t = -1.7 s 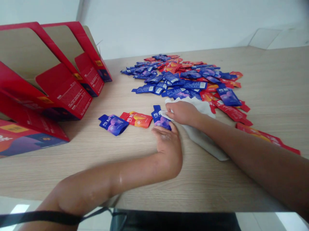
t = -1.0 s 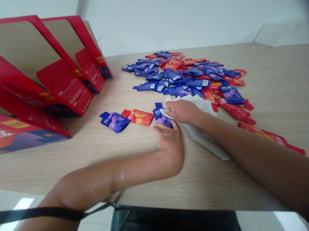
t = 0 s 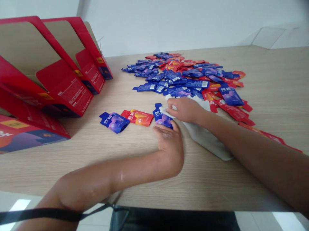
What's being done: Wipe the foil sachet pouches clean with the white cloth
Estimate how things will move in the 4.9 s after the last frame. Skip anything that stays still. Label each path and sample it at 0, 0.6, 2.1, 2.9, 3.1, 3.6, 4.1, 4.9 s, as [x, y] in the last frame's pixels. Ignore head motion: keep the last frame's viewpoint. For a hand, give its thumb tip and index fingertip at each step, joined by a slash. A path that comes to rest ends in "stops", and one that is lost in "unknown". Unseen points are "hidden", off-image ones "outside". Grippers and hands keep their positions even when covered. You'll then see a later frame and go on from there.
white cloth: [198, 129] [198, 130] [198, 133] [196, 133] [197, 133] [195, 135] [197, 131] [198, 133]
left hand: [169, 133]/[170, 121] [170, 132]/[170, 121] [170, 132]/[168, 123] [170, 131]/[167, 123] [170, 132]/[168, 122] [169, 132]/[164, 124] [169, 132]/[170, 122] [170, 132]/[169, 122]
right hand: [168, 111]/[170, 111] [169, 112]/[171, 112] [166, 117]/[169, 117] [164, 118]/[167, 118] [165, 115]/[168, 115] [162, 119]/[165, 119] [166, 113]/[169, 113] [165, 115]/[169, 115]

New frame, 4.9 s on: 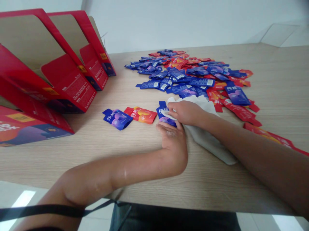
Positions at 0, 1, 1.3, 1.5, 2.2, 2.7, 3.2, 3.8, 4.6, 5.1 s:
right hand: [168, 113]/[172, 113] [168, 114]/[171, 114] [171, 108]/[173, 108] [166, 115]/[169, 114] [173, 107]/[176, 107] [167, 114]/[170, 114] [168, 110]/[170, 109] [170, 111]/[172, 111] [169, 112]/[172, 113] [167, 117]/[169, 118]

